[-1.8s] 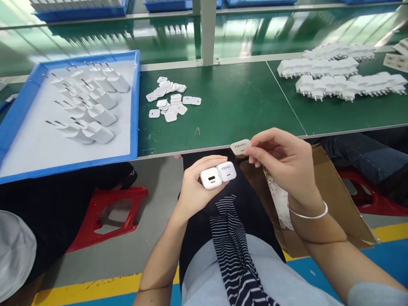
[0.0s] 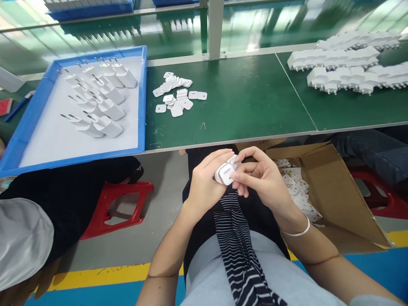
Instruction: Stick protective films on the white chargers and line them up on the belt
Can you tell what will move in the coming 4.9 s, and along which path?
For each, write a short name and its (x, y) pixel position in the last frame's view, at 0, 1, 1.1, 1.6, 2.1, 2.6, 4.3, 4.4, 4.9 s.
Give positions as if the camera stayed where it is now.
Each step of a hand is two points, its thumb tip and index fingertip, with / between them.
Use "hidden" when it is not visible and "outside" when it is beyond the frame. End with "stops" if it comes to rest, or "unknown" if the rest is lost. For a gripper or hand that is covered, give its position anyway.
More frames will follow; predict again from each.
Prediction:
pair of white chargers: (227, 170) (229, 171) (228, 171) (228, 170) (228, 170) (228, 167) hidden (59, 140) (59, 140)
small white protective film: (227, 173) (221, 174) (220, 174) (220, 173) (221, 173) (218, 170) hidden hidden hidden
left hand: (231, 169)/(237, 158) (243, 178)/(243, 160) (243, 178)/(242, 160) (244, 176)/(241, 158) (243, 175)/(239, 158) (244, 179)/(238, 157) unknown
right hand: (229, 177)/(239, 163) (245, 171)/(245, 165) (243, 174)/(245, 163) (238, 173)/(244, 158) (231, 176)/(238, 157) (249, 168)/(246, 157) (241, 108)/(237, 109) (247, 103)/(241, 106) (306, 70)/(336, 62)

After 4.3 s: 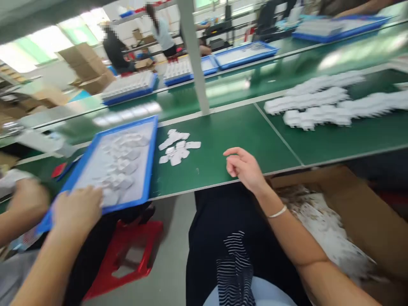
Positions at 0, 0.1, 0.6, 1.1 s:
right hand: (227, 159)/(225, 158) (231, 154)/(229, 154) (286, 113)/(312, 103) (283, 124)/(304, 107)

